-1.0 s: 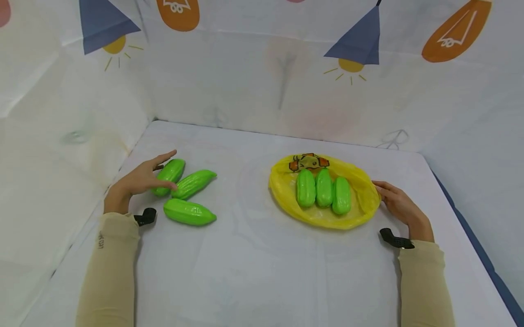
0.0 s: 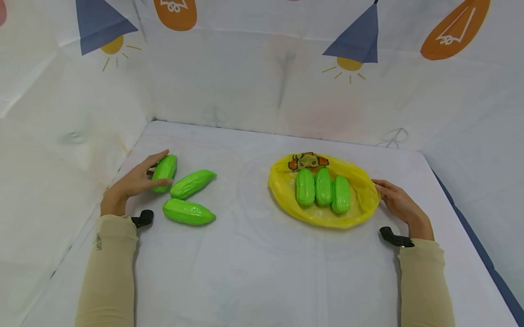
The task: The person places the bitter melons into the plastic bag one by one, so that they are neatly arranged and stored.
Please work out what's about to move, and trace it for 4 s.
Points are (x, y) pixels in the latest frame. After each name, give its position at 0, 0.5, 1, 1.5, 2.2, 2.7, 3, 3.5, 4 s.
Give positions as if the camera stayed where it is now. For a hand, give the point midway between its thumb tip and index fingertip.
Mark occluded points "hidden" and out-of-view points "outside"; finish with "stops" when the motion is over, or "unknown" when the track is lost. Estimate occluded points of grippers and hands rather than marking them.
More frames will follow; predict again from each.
green bitter melon: (165, 174) (163, 174) (163, 174) (171, 166) (187, 164) (198, 164) (216, 167) (236, 167) (261, 166)
left hand: (166, 167) (160, 171) (160, 172) (167, 164) (188, 162) (199, 162) (216, 167) (237, 165) (266, 163)

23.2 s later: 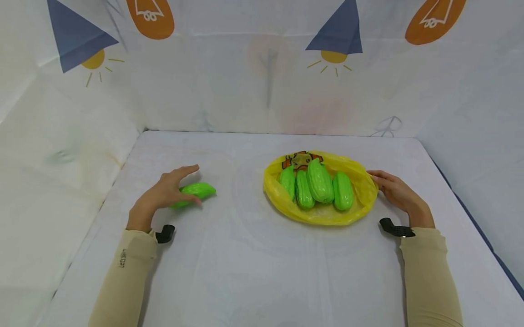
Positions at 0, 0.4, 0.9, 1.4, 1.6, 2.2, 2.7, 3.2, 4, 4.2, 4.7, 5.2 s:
green bitter melon: (192, 194) (198, 194) (209, 200) (212, 200) (212, 200) (213, 197) (247, 183) (259, 179) (291, 175) (296, 177) (300, 178) (302, 180)
left hand: (197, 186) (205, 182) (208, 196) (214, 201) (214, 201) (216, 197) (247, 182) (261, 179) (294, 173) (299, 174) (303, 176) (304, 178)

